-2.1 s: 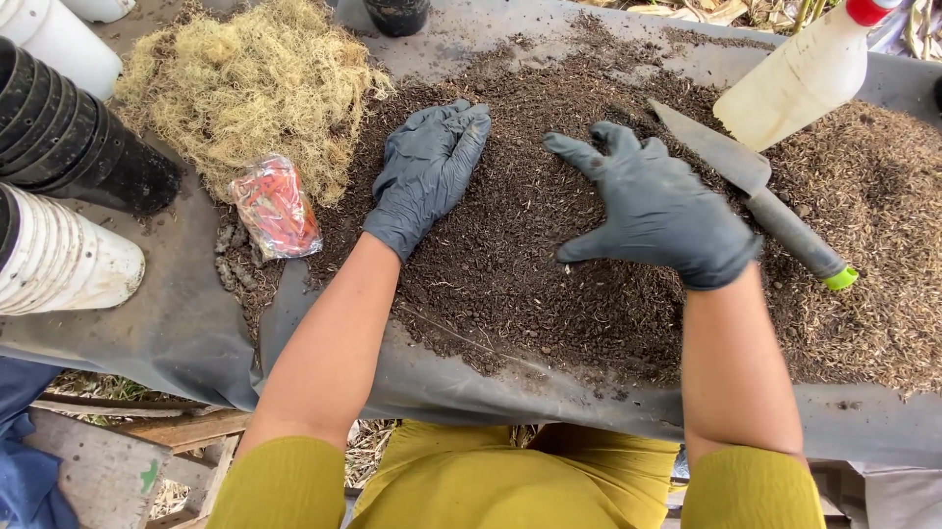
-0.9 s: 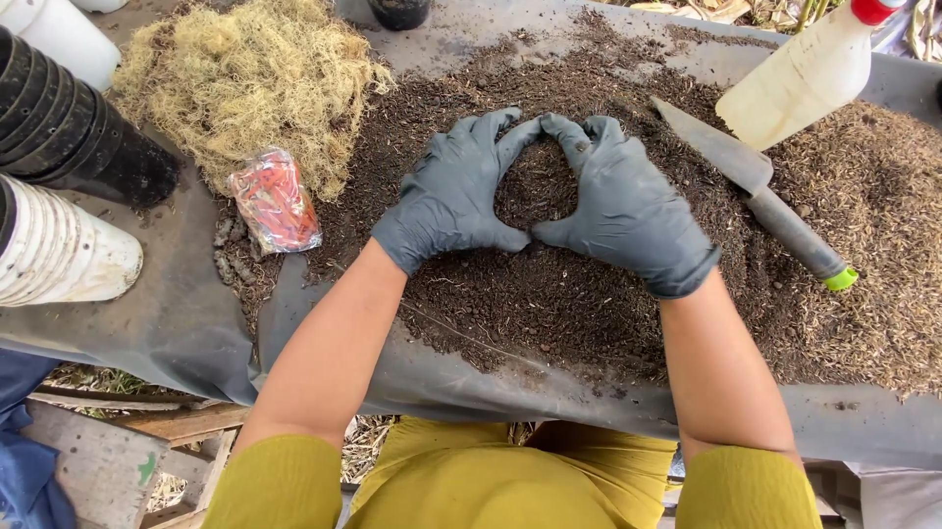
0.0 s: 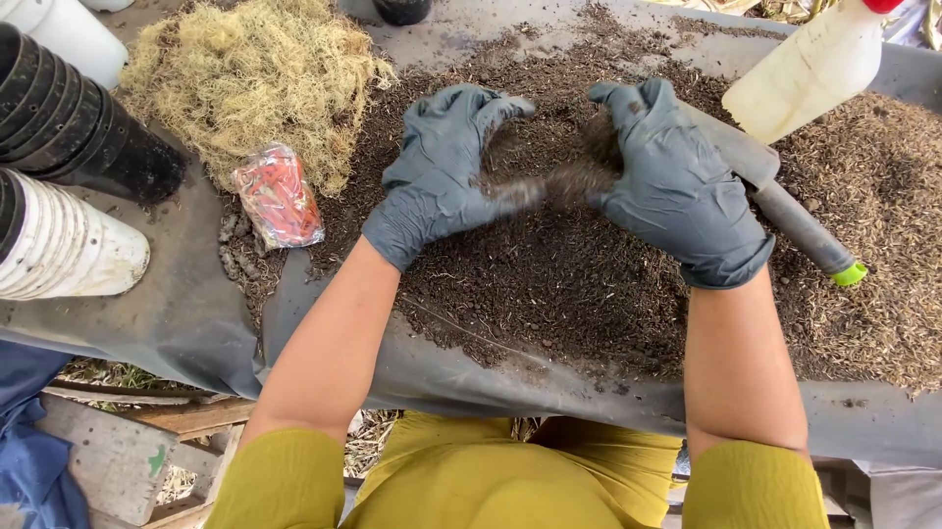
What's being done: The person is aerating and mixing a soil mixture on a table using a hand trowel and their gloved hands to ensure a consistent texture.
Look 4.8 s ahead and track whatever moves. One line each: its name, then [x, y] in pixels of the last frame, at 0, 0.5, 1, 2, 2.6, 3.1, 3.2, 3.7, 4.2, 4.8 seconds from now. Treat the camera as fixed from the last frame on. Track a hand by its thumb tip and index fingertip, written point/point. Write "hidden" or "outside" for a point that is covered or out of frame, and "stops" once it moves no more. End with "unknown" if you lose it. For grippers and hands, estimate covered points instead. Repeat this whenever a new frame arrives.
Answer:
left hand: [537, 193]/[524, 113] [537, 214]/[539, 103] [501, 163]/[500, 103] [527, 166]/[519, 110] [502, 159]/[510, 108] [505, 151]/[512, 111] [509, 132]/[512, 117] [505, 144]/[506, 107] [494, 131]/[506, 88] [422, 98]/[470, 61]
right hand: [565, 178]/[595, 92] [552, 209]/[545, 132] [580, 125]/[617, 85] [517, 205]/[521, 107] [603, 154]/[563, 122] [573, 134]/[592, 102] [566, 154]/[584, 114] [575, 190]/[551, 167] [575, 325]/[533, 305] [538, 197]/[487, 210]

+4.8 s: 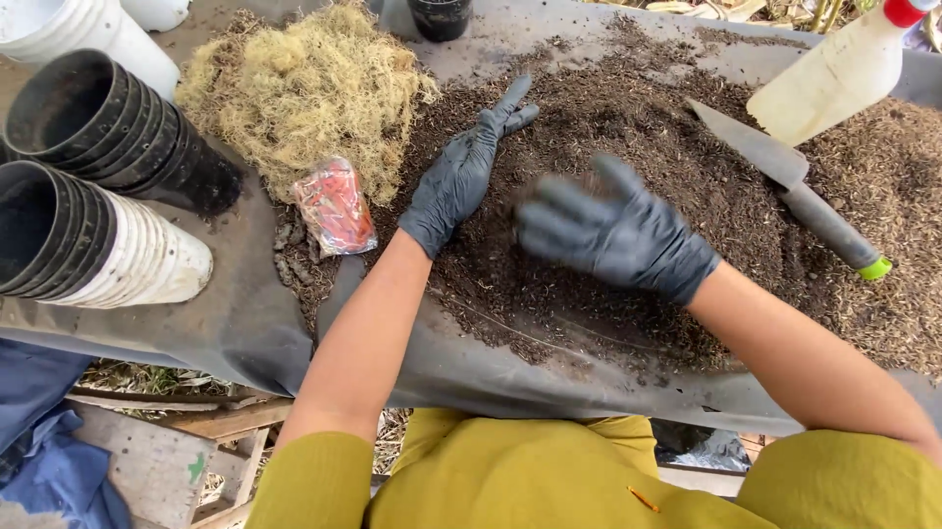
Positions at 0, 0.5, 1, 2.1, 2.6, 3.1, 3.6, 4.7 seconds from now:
grey hand trowel with green tip: [789, 182] [789, 182] [789, 182] [801, 121] [731, 62] [701, 116] [704, 37] [685, 53]
dark soil mixture: [606, 206] [606, 210] [603, 210] [600, 205] [582, 208] [588, 208] [576, 221] [595, 222]
left hand: [489, 111]/[525, 75] [541, 155]/[544, 102] [565, 202]/[565, 126] [533, 143]/[538, 107] [533, 148]/[533, 111] [537, 149]/[533, 104] [534, 159]/[526, 106] [512, 118]/[495, 57]
right hand: [584, 199]/[541, 212] [677, 122]/[674, 114] [647, 152]/[647, 135] [792, 123]/[809, 174] [735, 73]/[745, 81] [691, 143]/[708, 114] [691, 42]/[708, 47] [698, 60]/[694, 84]

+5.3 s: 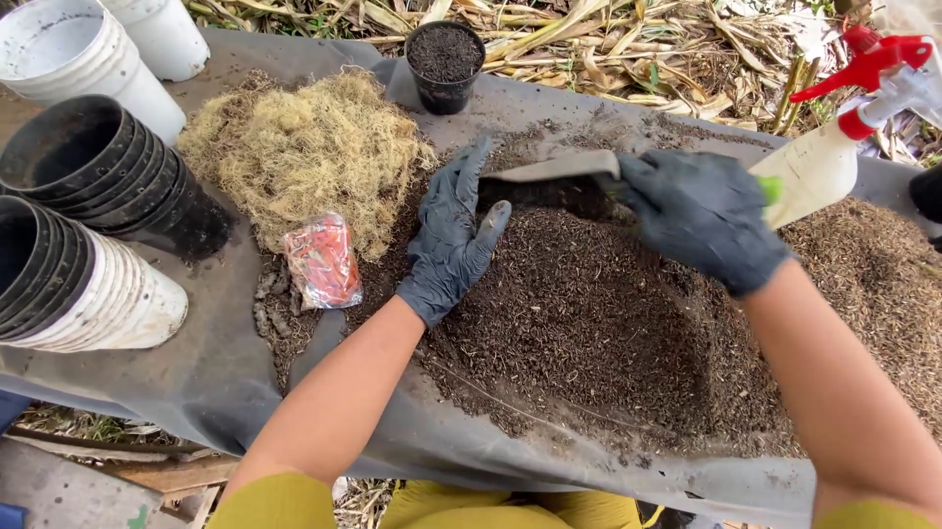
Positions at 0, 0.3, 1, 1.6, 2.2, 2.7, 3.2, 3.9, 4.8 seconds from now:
grey hand trowel with green tip: [612, 176] [705, 264] [729, 319] [556, 421] [702, 379] [657, 352] [675, 284] [744, 262] [729, 232]
dark soil mixture: [574, 297] [573, 303] [579, 296] [591, 288] [596, 288] [591, 283] [580, 284] [576, 289] [580, 292]
left hand: [503, 203]/[486, 138] [529, 227]/[542, 176] [522, 226]/[530, 212] [483, 187]/[514, 166] [511, 215]/[522, 179] [513, 213]/[524, 177] [525, 223]/[529, 170] [542, 260]/[551, 190] [551, 262]/[543, 183]
right hand: [623, 187]/[615, 185] [739, 280]/[695, 231] [731, 334]/[734, 322] [566, 439]/[563, 394] [682, 390]/[696, 389] [662, 344]/[672, 325] [656, 295]/[685, 276] [724, 267]/[748, 261] [729, 253]/[743, 231]

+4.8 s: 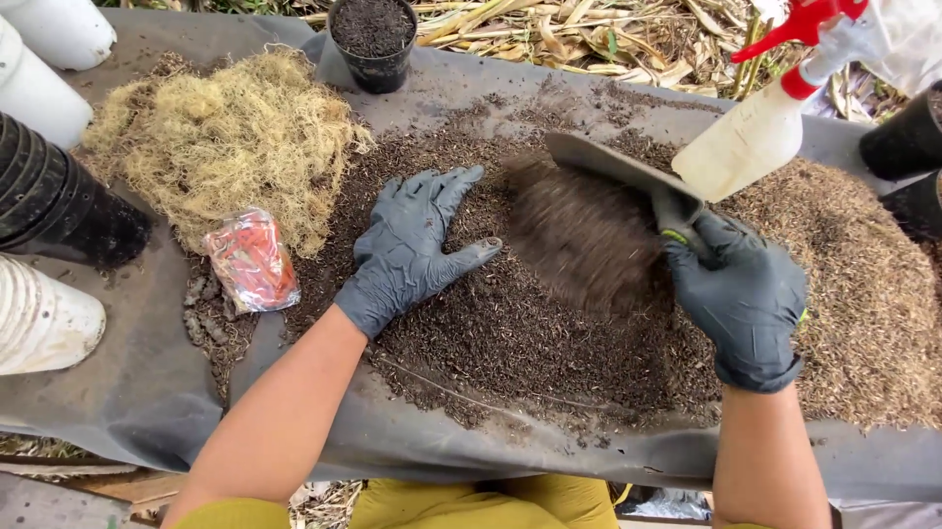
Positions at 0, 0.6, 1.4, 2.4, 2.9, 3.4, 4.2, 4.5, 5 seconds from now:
grey hand trowel with green tip: [677, 206] [636, 167] [624, 131] [751, 279] [589, 276] [639, 314] [601, 397] [667, 298] [569, 335]
dark soil mixture: [533, 276] [526, 278] [534, 273] [536, 276] [535, 283] [534, 278] [555, 271] [547, 273] [546, 268]
left hand: [493, 249]/[481, 165] [480, 220]/[462, 147] [471, 216]/[452, 143] [467, 226]/[480, 206] [436, 186]/[470, 163] [417, 218]/[456, 177] [435, 198]/[449, 183] [438, 193]/[453, 178] [430, 189]/[447, 176]
right hand: [677, 227]/[691, 204] [621, 163]/[636, 198] [610, 136]/[620, 161] [738, 287]/[748, 277] [605, 286]/[611, 276] [628, 314]/[658, 357] [625, 398]/[605, 366] [642, 299]/[664, 307] [580, 337]/[588, 317]

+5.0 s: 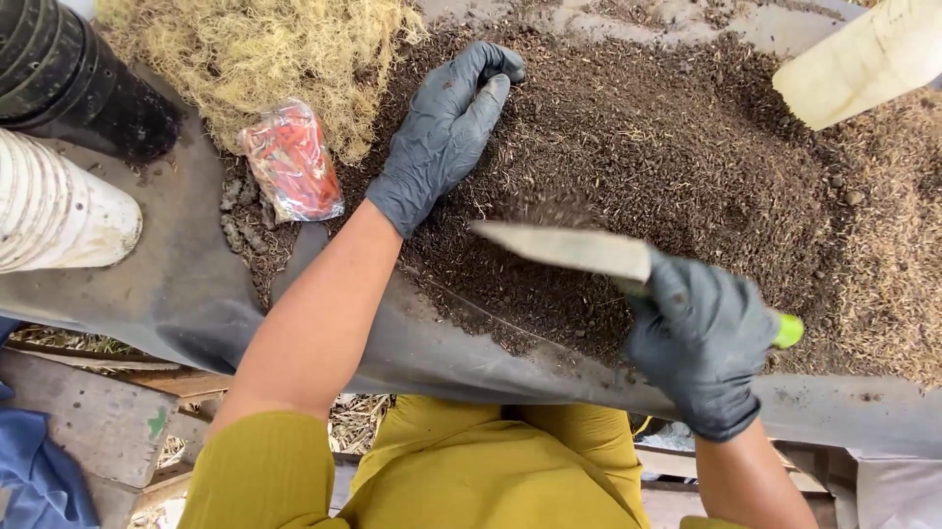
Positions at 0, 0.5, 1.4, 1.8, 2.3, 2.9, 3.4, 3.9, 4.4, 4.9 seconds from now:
grey hand trowel with green tip: [636, 267] [761, 339] [932, 259] [861, 264] [907, 192] [838, 163] [872, 113] [791, 123] [738, 155] [823, 232]
dark soil mixture: [618, 191] [624, 196] [616, 198] [601, 199] [606, 196] [598, 199] [607, 202] [599, 204] [602, 201] [604, 209]
left hand: [501, 83]/[521, 69] [512, 81]/[518, 66] [517, 85]/[526, 67] [520, 83]/[530, 65] [521, 84]/[530, 69] [521, 84]/[533, 69] [518, 88]/[529, 73] [518, 86]/[529, 71] [523, 95]/[546, 53] [514, 87]/[544, 47]
right hand: [647, 271]/[663, 248] [759, 341]/[763, 320] [895, 256]/[938, 262] [837, 271]/[865, 269] [885, 197]/[922, 209] [812, 173]/[806, 188] [851, 128]/[869, 93] [765, 146]/[762, 139] [721, 176]/[733, 139] [822, 243]/[823, 200]

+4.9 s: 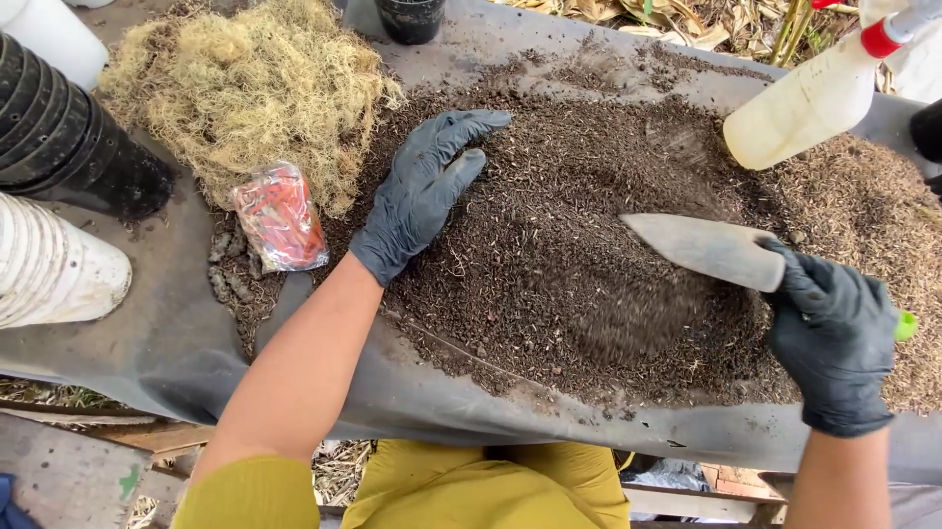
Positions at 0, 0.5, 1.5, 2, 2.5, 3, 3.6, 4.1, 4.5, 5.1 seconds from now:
grey hand trowel with green tip: [768, 267] [766, 156] [554, 91] [696, 165] [748, 190] [756, 196] stops
left hand: [479, 151]/[505, 116] [478, 143]/[499, 109] [438, 127]/[414, 50] [477, 146]/[481, 79] [540, 259]/[560, 141] [531, 217]/[517, 156] [498, 189]/[500, 148] [480, 174]/[497, 120] [489, 180]/[500, 140] [462, 196]/[443, 200]
right hand: [770, 277]/[765, 239] [759, 182]/[760, 174] [538, 110]/[559, 136] [687, 172]/[687, 145] [724, 201]/[737, 179] [760, 214]/[779, 174] [636, 230]/[611, 183] [669, 182]/[671, 167] [648, 203]/[631, 160] [573, 256]/[586, 170]

